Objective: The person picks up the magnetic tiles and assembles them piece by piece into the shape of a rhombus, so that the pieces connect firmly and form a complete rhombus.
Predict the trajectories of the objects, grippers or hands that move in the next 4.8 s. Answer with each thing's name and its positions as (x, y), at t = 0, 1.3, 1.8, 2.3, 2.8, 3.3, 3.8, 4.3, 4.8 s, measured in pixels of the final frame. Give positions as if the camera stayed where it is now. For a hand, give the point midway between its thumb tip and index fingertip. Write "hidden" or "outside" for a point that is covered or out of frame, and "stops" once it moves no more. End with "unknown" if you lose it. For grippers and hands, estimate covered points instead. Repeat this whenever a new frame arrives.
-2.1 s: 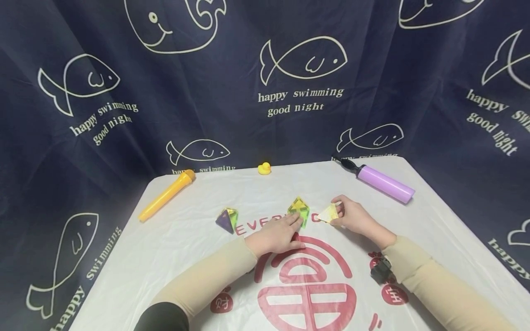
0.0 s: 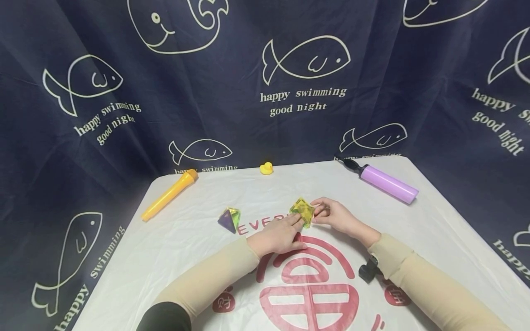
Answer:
yellow magnetic tile piece: (307, 213) (308, 213) (307, 213) (306, 212) (307, 212) (309, 211) (302, 211) (296, 213) (297, 212)
green and yellow magnetic tile piece: (299, 209) (300, 210) (300, 214) (299, 215) (301, 213) (303, 214) (296, 213) (290, 215) (291, 214)
purple and green magnetic tile piece: (229, 220) (229, 220) (229, 220) (229, 220) (233, 219) (262, 217) (278, 215) stops
left hand: (311, 233) (312, 233) (281, 263) (224, 224) (237, 222) (265, 219) (279, 217) stops
right hand: (318, 213) (318, 214) (319, 213) (310, 215) (307, 218) (310, 216) (305, 213) stops

